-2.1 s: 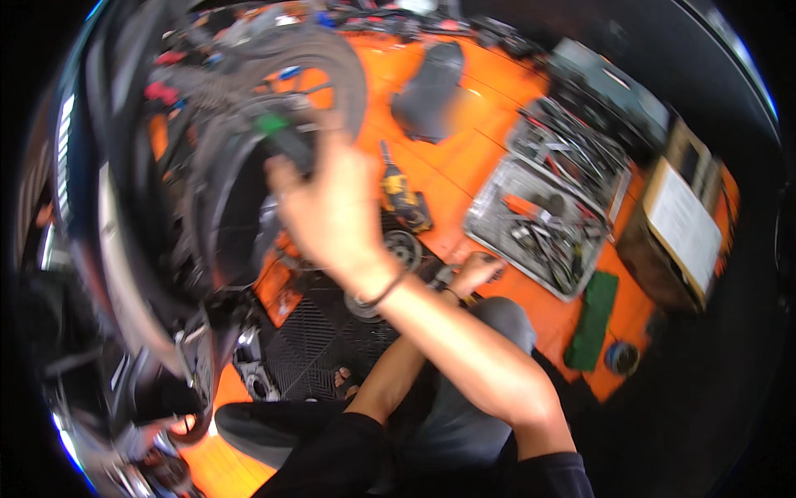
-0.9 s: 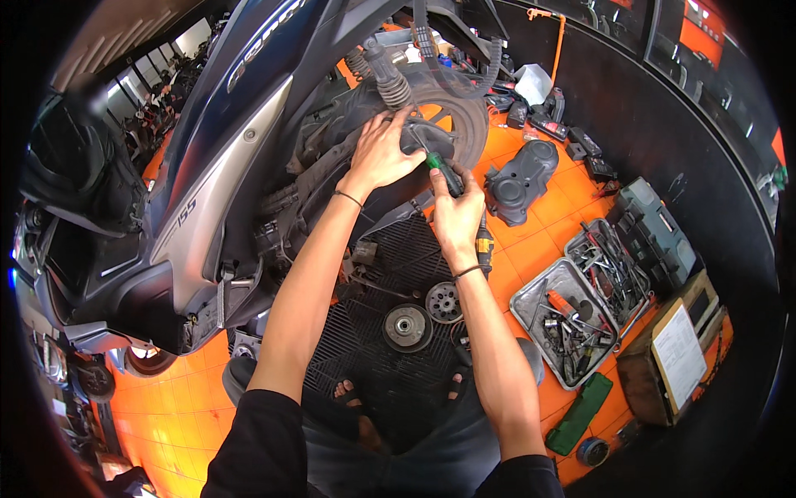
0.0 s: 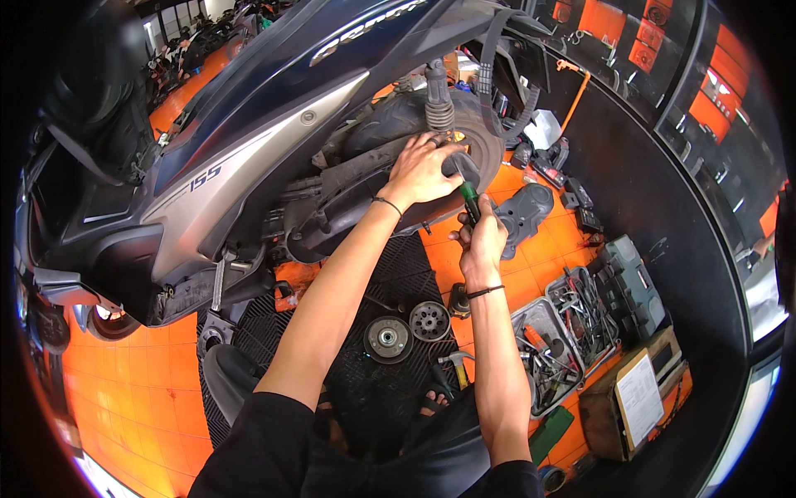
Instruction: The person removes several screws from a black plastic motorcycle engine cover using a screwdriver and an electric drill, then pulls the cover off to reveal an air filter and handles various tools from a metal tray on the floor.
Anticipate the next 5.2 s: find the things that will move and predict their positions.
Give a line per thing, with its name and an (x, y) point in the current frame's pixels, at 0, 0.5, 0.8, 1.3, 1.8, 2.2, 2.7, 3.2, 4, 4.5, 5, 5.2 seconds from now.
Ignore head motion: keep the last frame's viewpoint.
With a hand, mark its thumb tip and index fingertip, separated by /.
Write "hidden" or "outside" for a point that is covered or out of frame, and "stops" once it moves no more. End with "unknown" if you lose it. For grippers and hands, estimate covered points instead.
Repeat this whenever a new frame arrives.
left hand: (456, 178)/(456, 145) (453, 168)/(449, 129) (453, 168)/(455, 136) (464, 177)/(466, 158) (464, 179)/(468, 161) (466, 178)/(467, 159) (460, 175)/(461, 145) (453, 171)/(453, 150) (462, 176)/(458, 151) (463, 176)/(457, 138) (456, 174)/(443, 140) (459, 170)/(449, 141)
right hand: (485, 195)/(470, 202) (478, 182)/(471, 196) (469, 188)/(480, 170) (503, 182)/(492, 188) (473, 188)/(485, 171) (487, 197)/(488, 182) (500, 178)/(477, 181) (487, 185)/(483, 187) (503, 188)/(491, 209) (488, 192)/(490, 200) (487, 190)/(492, 202) (481, 195)/(493, 195)

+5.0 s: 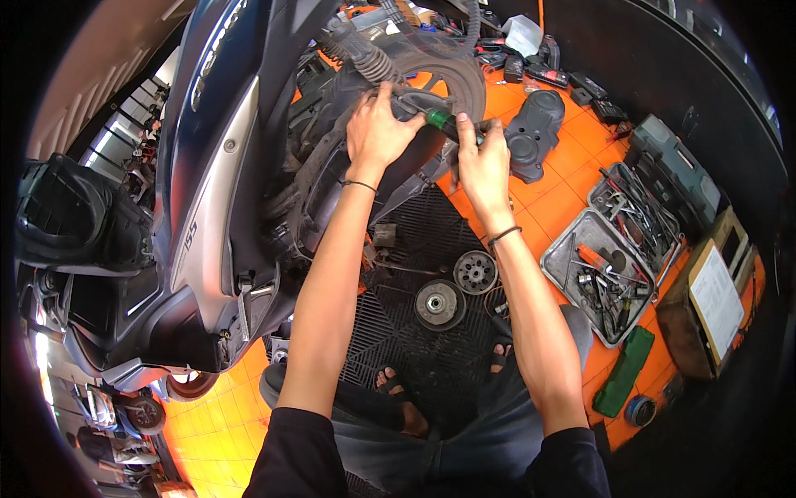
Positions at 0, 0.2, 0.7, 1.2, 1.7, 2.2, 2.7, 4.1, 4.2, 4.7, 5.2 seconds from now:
green and black screwdriver: (438, 118) (441, 114) (436, 117) (441, 115) (439, 119) (448, 113) (451, 113) (446, 117) (450, 119) (444, 98) (446, 94)
left hand: (423, 116)/(395, 89) (424, 110)/(401, 86) (425, 112)/(400, 90) (427, 114)/(399, 92) (423, 112)/(398, 89) (429, 111)/(401, 88) (434, 114)/(402, 88) (428, 114)/(405, 86) (430, 113)/(409, 88) (405, 106)/(400, 84) (373, 89)/(377, 81)
right hand: (458, 119)/(476, 128) (451, 126)/(466, 121) (438, 134)/(454, 117) (447, 124)/(470, 107) (456, 120)/(474, 125) (460, 121)/(481, 104) (475, 115)/(485, 114) (457, 125)/(467, 111) (463, 115)/(477, 113) (446, 114)/(472, 96) (443, 127)/(447, 101)

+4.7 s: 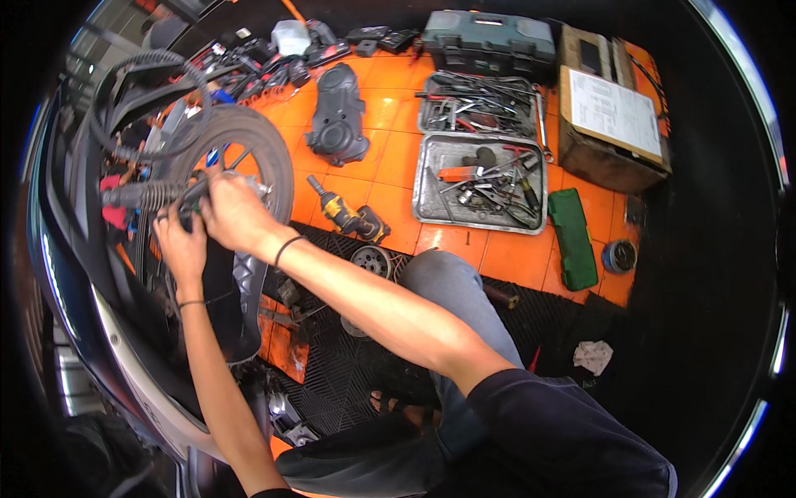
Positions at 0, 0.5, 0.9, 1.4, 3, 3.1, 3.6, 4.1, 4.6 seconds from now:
green and black screwdriver: (193, 195) (196, 188) (206, 147) (262, 75) (254, 96) (250, 102) (254, 158) (256, 172) (260, 170)
left hand: (192, 212)/(178, 199) (170, 215)/(168, 206) (168, 220)/(162, 214) (164, 226)/(162, 223) (191, 242)/(176, 223) (190, 242)/(173, 223) (233, 187)/(197, 160) (244, 178)/(227, 149) (249, 176)/(230, 150)
right hand: (201, 205)/(213, 170) (213, 213)/(201, 191) (228, 165)/(226, 139) (272, 91)/(292, 74) (259, 107)/(270, 98) (255, 113)/(266, 103) (259, 157)/(267, 147) (261, 167)/(271, 163) (265, 167)/(273, 161)

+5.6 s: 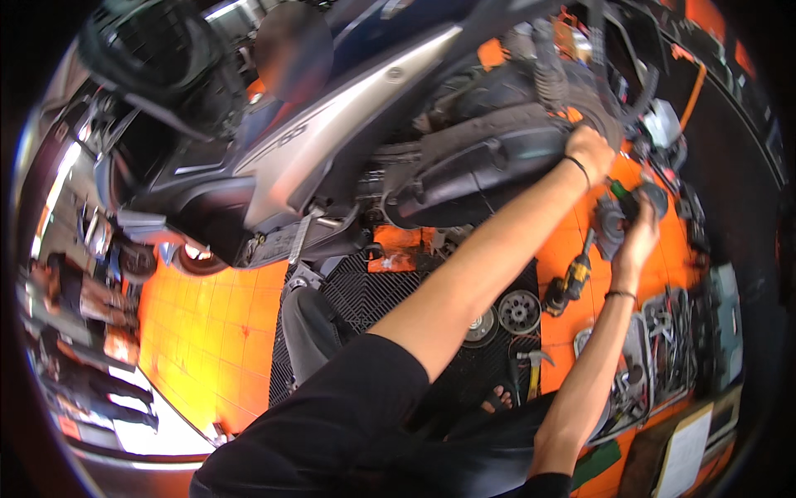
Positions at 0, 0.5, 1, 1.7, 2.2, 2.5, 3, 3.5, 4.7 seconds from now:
left hand: (600, 180)/(593, 162) (600, 177)/(598, 164) (596, 180)/(592, 168) (605, 177)/(604, 171) (605, 175)/(604, 171) (607, 171)/(606, 171) (608, 170)/(606, 172) (611, 169)/(609, 171) (604, 169)/(602, 173)
right hand: (626, 195)/(629, 189) (621, 199)/(612, 201) (621, 191)/(619, 188) (632, 197)/(622, 194) (621, 200)/(624, 196) (625, 207)/(627, 203) (627, 212)/(631, 206) (638, 212)/(642, 205) (634, 207)/(633, 205)

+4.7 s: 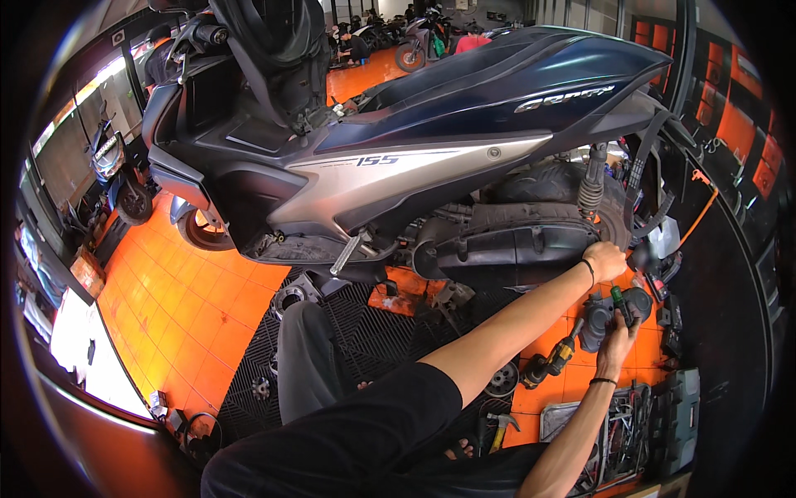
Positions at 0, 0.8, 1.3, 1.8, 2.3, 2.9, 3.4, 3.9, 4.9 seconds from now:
green and black screwdriver: (617, 295) (610, 294) (608, 296) (619, 275) (653, 306) (685, 342) (612, 306) (561, 294) (565, 296)
left hand: (609, 269)/(606, 272) (605, 266)/(602, 262) (597, 258)/(596, 255) (595, 242)/(593, 236) (593, 239)/(591, 230) (546, 433)/(536, 432) (552, 369)/(553, 368) (553, 277)/(557, 273) (555, 282)/(556, 276)
right hand: (626, 304)/(625, 303) (621, 303)/(620, 301) (616, 304)/(614, 301) (607, 288)/(613, 281) (640, 314)/(645, 309) (682, 347)/(685, 343) (609, 313)/(604, 316) (562, 300)/(557, 302) (570, 301)/(561, 303)

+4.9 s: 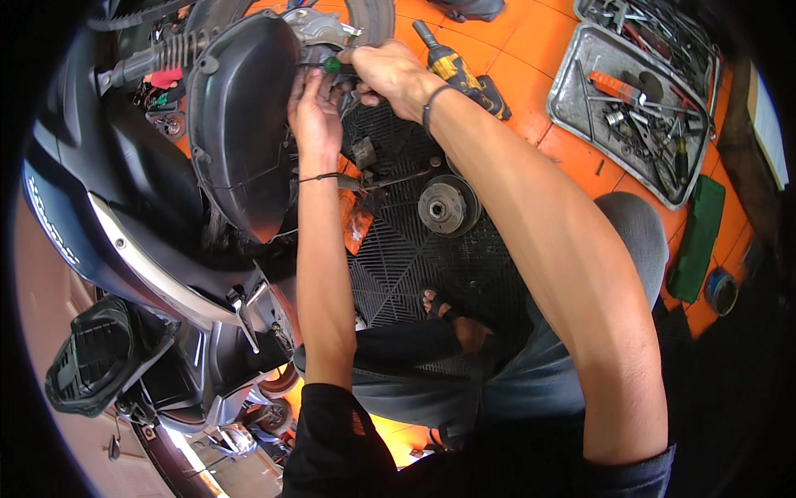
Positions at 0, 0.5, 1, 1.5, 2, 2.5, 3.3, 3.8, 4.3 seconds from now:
green and black screwdriver: (332, 65) (342, 73) (334, 77) (366, 56) (363, 54) (374, 47) (374, 52) (381, 52) (370, 50)
left hand: (317, 71)/(314, 67) (324, 72)/(321, 59) (326, 61)/(341, 61) (351, 36)/(367, 34) (342, 47)/(361, 39) (353, 29)/(374, 43) (351, 29)/(369, 39) (363, 25)/(378, 40) (361, 31)/(371, 53)
right hand: (343, 57)/(343, 71) (337, 72)/(358, 73) (336, 57)/(342, 81) (376, 67)/(362, 38) (387, 63)/(360, 41) (387, 19)/(398, 48) (372, 46)/(382, 53) (387, 30)/(392, 48) (382, 58)/(376, 30)

